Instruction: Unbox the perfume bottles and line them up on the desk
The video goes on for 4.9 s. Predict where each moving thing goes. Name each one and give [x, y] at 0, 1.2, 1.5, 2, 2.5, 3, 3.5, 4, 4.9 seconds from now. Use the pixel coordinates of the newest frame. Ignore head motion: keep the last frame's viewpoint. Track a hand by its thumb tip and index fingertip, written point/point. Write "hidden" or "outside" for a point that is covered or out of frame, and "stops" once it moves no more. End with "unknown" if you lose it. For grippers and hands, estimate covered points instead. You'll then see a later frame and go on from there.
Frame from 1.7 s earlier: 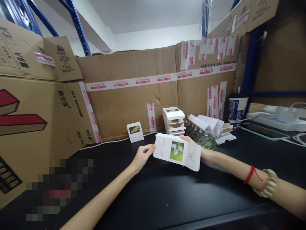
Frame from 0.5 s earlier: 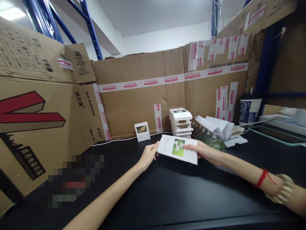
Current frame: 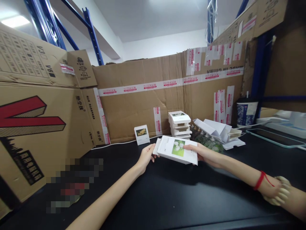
white perfume box with green flower picture: [177, 149] [173, 137] [173, 100] [179, 111] stops
white perfume box with yellow flower picture: [142, 135] [142, 135] [142, 135] [142, 135] [142, 135] [142, 135] [142, 135] [142, 135] [155, 144]
left hand: [158, 143]/[159, 149] [155, 145]/[157, 146] [155, 146]/[157, 146] [155, 146]/[157, 146] [153, 149]/[155, 148] [148, 149]/[148, 144] [147, 145]/[136, 139] [143, 139]/[137, 135] [153, 151]/[154, 144]
right hand: [182, 147]/[178, 148] [178, 125]/[172, 131] [186, 104]/[181, 103] [186, 111]/[184, 112] [191, 117]/[190, 118] [166, 169]/[170, 173] [168, 171]/[172, 175] [171, 175]/[176, 178] [168, 153]/[166, 148]

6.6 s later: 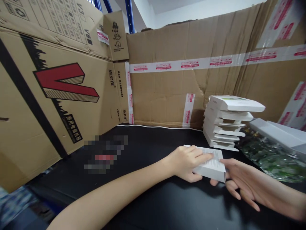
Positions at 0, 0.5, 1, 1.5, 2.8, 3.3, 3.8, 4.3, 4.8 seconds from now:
white perfume box with yellow flower picture: [208, 162] [206, 162] [206, 161] [208, 162] [204, 156] stops
left hand: [202, 174]/[212, 157] [201, 174]/[211, 157] [201, 170]/[211, 156] [200, 170]/[212, 156] [194, 165]/[202, 144] [194, 163]/[200, 146] stops
right hand: [218, 165]/[206, 165] [216, 161]/[210, 173] [218, 160]/[209, 171] [219, 159]/[207, 170] [220, 160]/[214, 147] [222, 167]/[215, 160] [222, 170]/[215, 158] [223, 167]/[216, 157] [221, 163]/[216, 160]

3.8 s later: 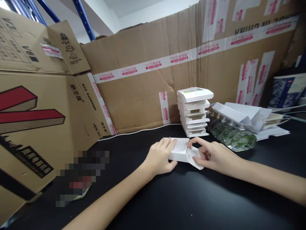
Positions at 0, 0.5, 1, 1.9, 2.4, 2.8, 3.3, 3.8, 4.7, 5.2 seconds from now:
white perfume box with yellow flower picture: [178, 149] [179, 150] [179, 151] [180, 155] [176, 153] [173, 148] [172, 147] [171, 145] [167, 144] [168, 143]
oval glass perfume bottle: hidden hidden hidden hidden [186, 156] [180, 153] [181, 153] [181, 149] [183, 147] [187, 148]
gold perfume cap: hidden hidden hidden hidden [193, 154] [190, 154] [193, 155] [195, 149] [199, 141] [204, 137]
left hand: [174, 159]/[176, 141] [174, 159]/[177, 142] [174, 159]/[178, 142] [185, 172]/[191, 159] [180, 163]/[189, 156] [175, 160]/[180, 155] [175, 160]/[178, 155] [172, 156]/[177, 148] [171, 152]/[177, 145] [171, 153]/[179, 148]
right hand: [196, 158]/[189, 149] [196, 156]/[190, 148] [194, 152]/[191, 151] [194, 158]/[192, 157] [193, 160]/[196, 159] [194, 159]/[198, 163] [196, 160]/[207, 163] [198, 149]/[210, 156] [190, 144]/[191, 146] [192, 141]/[187, 138]

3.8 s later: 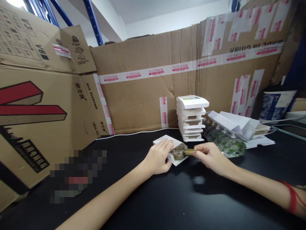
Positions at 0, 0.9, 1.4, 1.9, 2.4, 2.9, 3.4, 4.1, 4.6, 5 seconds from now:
white perfume box with yellow flower picture: [168, 148] [165, 146] [166, 145] [163, 144] [148, 142] stops
oval glass perfume bottle: [178, 152] [180, 150] [183, 151] [196, 154] [187, 154] [188, 159] [189, 154] [187, 152] [190, 154] [191, 153]
gold perfume cap: [190, 152] [195, 146] [199, 142] [200, 137] [188, 139] [187, 142] [188, 139] [187, 139] [190, 139] [191, 138]
left hand: [169, 158]/[174, 150] [168, 155]/[174, 148] [168, 155]/[175, 151] [166, 153]/[171, 145] [174, 153]/[174, 144] [178, 161]/[189, 154] [181, 169]/[188, 165] [179, 158]/[176, 152] [179, 160]/[178, 155] [179, 159]/[177, 155]
right hand: [193, 153]/[204, 160] [186, 147]/[187, 150] [189, 145]/[183, 142] [193, 142]/[206, 149] [186, 145]/[183, 141] [187, 149]/[186, 144] [188, 146]/[185, 138] [188, 146]/[183, 139] [189, 144]/[187, 142] [190, 143]/[188, 139]

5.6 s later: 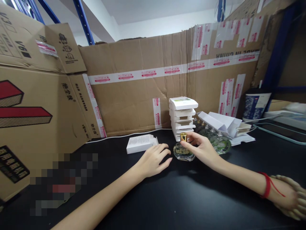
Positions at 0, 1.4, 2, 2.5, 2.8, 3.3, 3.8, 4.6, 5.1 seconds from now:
gold perfume cap: [184, 137] [186, 131] [190, 139] [192, 139] [190, 136] [201, 119] [218, 116] [236, 145] hidden
left hand: [171, 159]/[170, 155] [170, 158]/[170, 156] [169, 157]/[170, 156] [169, 158]/[170, 156] [169, 157]/[170, 156] [169, 158]/[169, 156] [169, 155]/[169, 155] [166, 154]/[166, 154] [168, 155]/[173, 149]
right hand: [181, 142]/[180, 138] [185, 133]/[182, 130] [184, 142]/[183, 138] [188, 141]/[183, 137] [186, 137]/[182, 134] [198, 123]/[196, 116] [211, 114]/[214, 115] [235, 149]/[240, 150] [222, 151]/[214, 149]

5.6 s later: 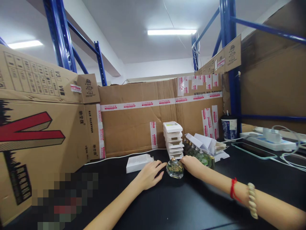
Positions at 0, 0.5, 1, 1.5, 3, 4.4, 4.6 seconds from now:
white perfume box with yellow flower picture: [138, 163] [138, 163] [138, 163] [138, 163] [138, 162] [152, 166] [155, 166]
oval glass perfume bottle: [175, 169] [175, 169] [177, 168] [202, 167] [209, 167] stops
left hand: [163, 172]/[168, 165] [162, 173]/[166, 161] [176, 167]/[175, 160] [201, 171]/[194, 158] [148, 160]/[138, 155] [144, 162]/[140, 161] [146, 162]/[142, 162]
right hand: [184, 163]/[181, 167] [201, 159]/[199, 159] [216, 164]/[215, 163] [217, 163]/[214, 162] [161, 168]/[160, 167] [163, 149]/[161, 148] [170, 144]/[166, 141]

